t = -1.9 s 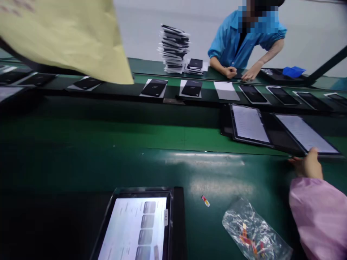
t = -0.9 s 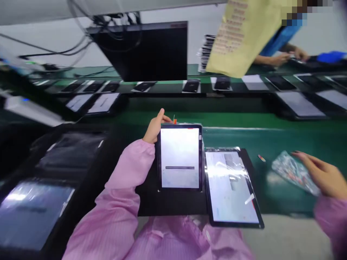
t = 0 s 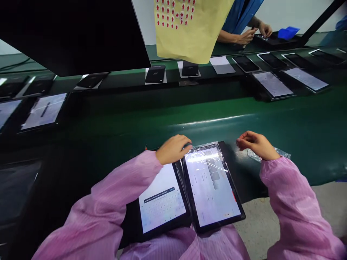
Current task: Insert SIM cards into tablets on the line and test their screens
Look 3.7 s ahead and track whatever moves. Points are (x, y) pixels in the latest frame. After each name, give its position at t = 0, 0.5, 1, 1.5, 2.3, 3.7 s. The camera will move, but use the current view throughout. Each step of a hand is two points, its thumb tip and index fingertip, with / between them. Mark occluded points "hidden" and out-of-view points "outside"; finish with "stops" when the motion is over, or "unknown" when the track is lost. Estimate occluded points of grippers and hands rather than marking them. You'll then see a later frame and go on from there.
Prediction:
red and white SIM test card: (239, 142) (240, 135) (237, 135) (228, 136) (221, 136) (207, 145)
left hand: (188, 144)/(188, 145) (202, 142)/(205, 144) (213, 147)/(220, 152) (209, 145)/(217, 149) (205, 142)/(210, 147) (205, 144)/(195, 144)
right hand: (235, 141)/(239, 143) (244, 133)/(245, 135) (242, 134)/(243, 136) (231, 133)/(233, 136) (223, 133)/(226, 135) (206, 141)/(210, 144)

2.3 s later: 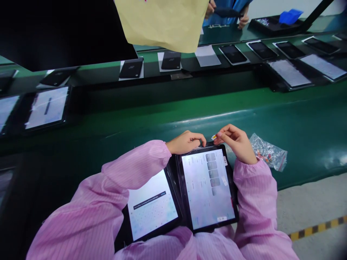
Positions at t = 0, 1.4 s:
red and white SIM test card: (214, 137) (198, 148)
left hand: (197, 143)/(203, 148) (196, 147)/(186, 147)
right hand: (217, 134)/(219, 136) (197, 144)/(202, 146)

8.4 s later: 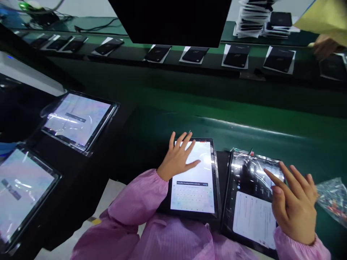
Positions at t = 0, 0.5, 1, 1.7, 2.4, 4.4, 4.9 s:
black tablet in clear film: (192, 177) (192, 177) (192, 177) (192, 177) (192, 176) (196, 223) (196, 222)
left hand: (199, 162)/(195, 147) (177, 156)/(180, 149) (180, 156)/(184, 147) (173, 136)/(178, 134) (179, 136)/(183, 136) (163, 223)/(161, 230) (166, 219)/(162, 227)
right hand: (275, 188)/(270, 171) (265, 184)/(258, 166) (261, 181)/(250, 165) (185, 134)/(189, 137) (184, 135)/(190, 137) unknown

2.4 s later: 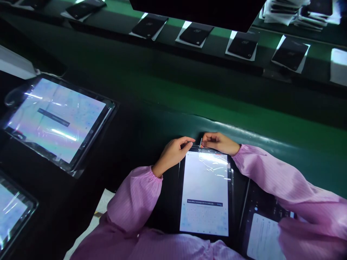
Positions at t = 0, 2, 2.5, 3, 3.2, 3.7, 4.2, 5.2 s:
black tablet in clear film: (205, 192) outside outside outside outside outside (229, 244) (209, 189)
red and orange SIM test card: (202, 145) hidden hidden hidden hidden hidden (234, 226) (212, 143)

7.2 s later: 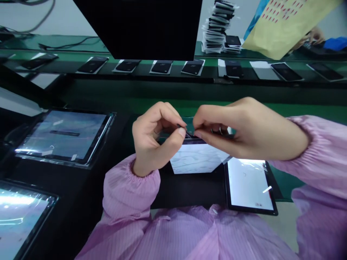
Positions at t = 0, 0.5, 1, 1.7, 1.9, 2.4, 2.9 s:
black tablet in clear film: (198, 155) (192, 150) (192, 159) stops
red and white SIM test card: (237, 137) (237, 137) (237, 137) (238, 136) (237, 135) (237, 136) (231, 120)
red and orange SIM test card: (253, 149) (280, 153) (276, 155) hidden hidden hidden hidden
left hand: (187, 127)/(182, 129) (175, 116)/(182, 126) (175, 130)/(175, 139) (233, 212)/(230, 165) (236, 214)/(229, 170) (239, 215)/(229, 168) (237, 214)/(220, 176)
right hand: (196, 133)/(199, 137) (282, 149)/(287, 155) (272, 157)/(275, 150) (238, 136)/(237, 139) (237, 136)/(237, 139) (238, 134)/(239, 138) (229, 118)/(231, 121)

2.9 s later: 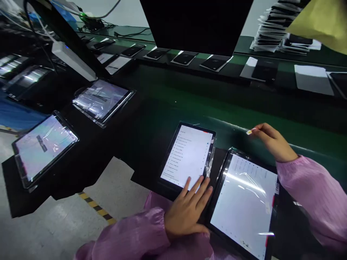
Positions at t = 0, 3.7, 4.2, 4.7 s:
red and white SIM test card: (250, 132) hidden hidden (257, 169)
black tray with two tablets: (111, 62) hidden (124, 65) (151, 69)

